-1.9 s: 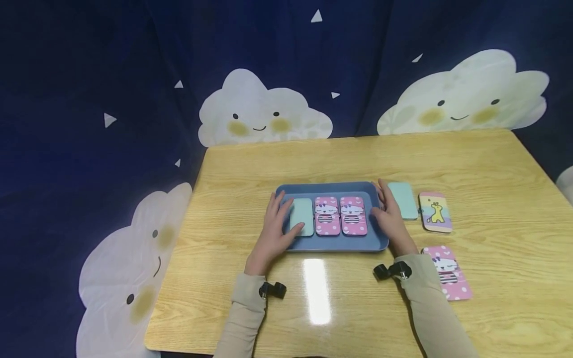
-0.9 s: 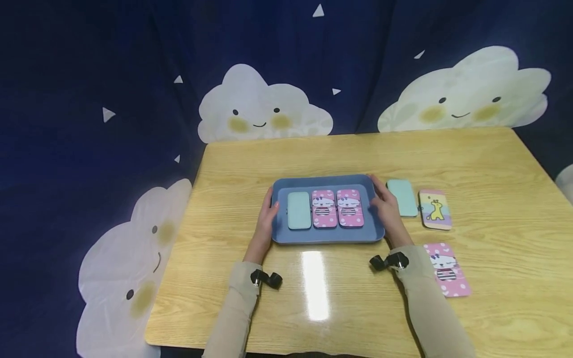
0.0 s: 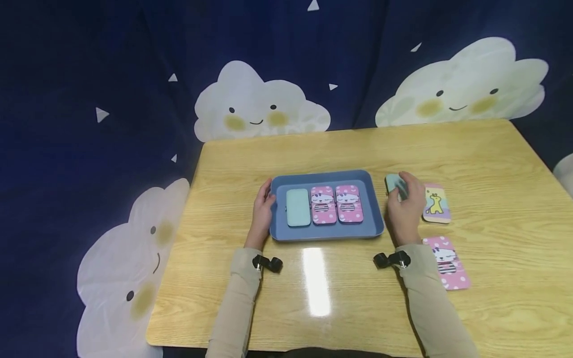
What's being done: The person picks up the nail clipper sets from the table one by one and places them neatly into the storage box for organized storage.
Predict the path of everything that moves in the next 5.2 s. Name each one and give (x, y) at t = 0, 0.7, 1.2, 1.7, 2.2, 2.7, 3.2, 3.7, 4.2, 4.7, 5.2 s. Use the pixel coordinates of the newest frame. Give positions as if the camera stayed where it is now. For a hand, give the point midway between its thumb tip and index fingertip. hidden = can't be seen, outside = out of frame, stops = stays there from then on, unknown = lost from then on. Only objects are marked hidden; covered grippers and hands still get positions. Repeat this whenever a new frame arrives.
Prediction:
mint green nail clipper case: (398, 190) (397, 191) (392, 192) (396, 194) (394, 188) (378, 188) (354, 190) (328, 195) (313, 198) (302, 202) (298, 203)
left hand: (274, 187) (274, 186) (275, 187) (275, 187) (275, 186) (275, 186) (275, 186) (279, 190) (292, 197) stops
right hand: (400, 182) (398, 186) (395, 185) (406, 182) (404, 178) (387, 178) (363, 179) (335, 185) (319, 187) (307, 191) (302, 192)

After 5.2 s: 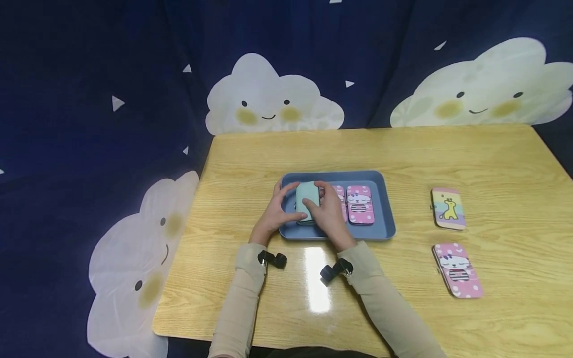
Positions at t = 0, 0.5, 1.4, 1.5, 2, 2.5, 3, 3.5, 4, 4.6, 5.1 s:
right hand: (312, 191) (312, 193) (315, 193) (315, 193) (315, 194) (316, 195) (318, 194) (327, 193) (342, 192) (369, 184) (387, 181)

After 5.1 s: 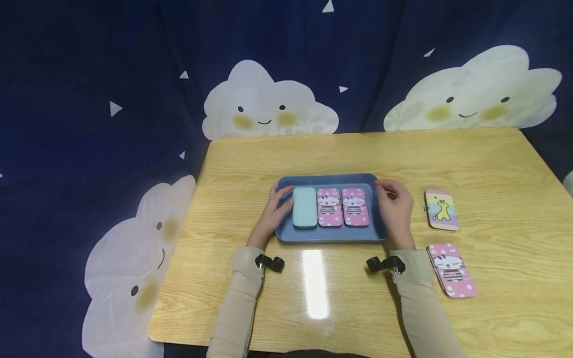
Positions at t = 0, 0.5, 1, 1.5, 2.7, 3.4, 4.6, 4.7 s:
right hand: (382, 184) (391, 186) (398, 194) (414, 200) (439, 238) (451, 255) (456, 253) (457, 251)

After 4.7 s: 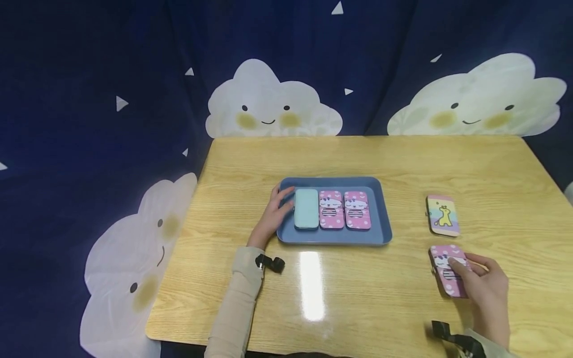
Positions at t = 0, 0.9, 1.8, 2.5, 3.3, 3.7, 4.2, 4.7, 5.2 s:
pink cartoon cat nail clipper case: (452, 271) (446, 249) (432, 225) (420, 217) (404, 210) (396, 207) (385, 205) (369, 204) (355, 204)
right hand: (458, 257) (454, 236) (442, 214) (430, 205) (414, 198) (405, 196) (394, 195) (378, 193) (365, 193)

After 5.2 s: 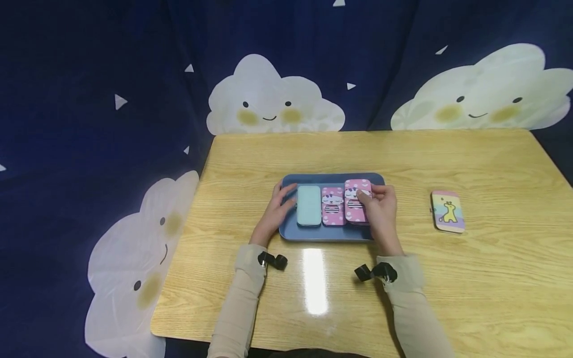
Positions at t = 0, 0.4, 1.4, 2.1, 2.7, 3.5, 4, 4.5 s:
pink cartoon cat nail clipper case: (358, 201) (348, 201) (336, 202) stops
right hand: (368, 189) (358, 190) (344, 192) (341, 193) (340, 194) (343, 193) (342, 193) (335, 196)

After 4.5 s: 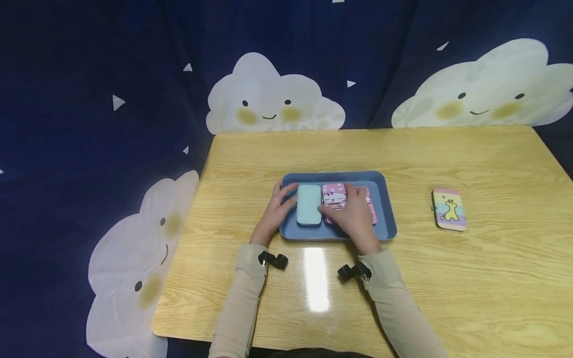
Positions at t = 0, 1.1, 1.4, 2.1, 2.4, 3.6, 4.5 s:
left hand: (298, 191) (301, 192) (305, 195) (304, 197) (303, 203) (300, 207) (297, 201)

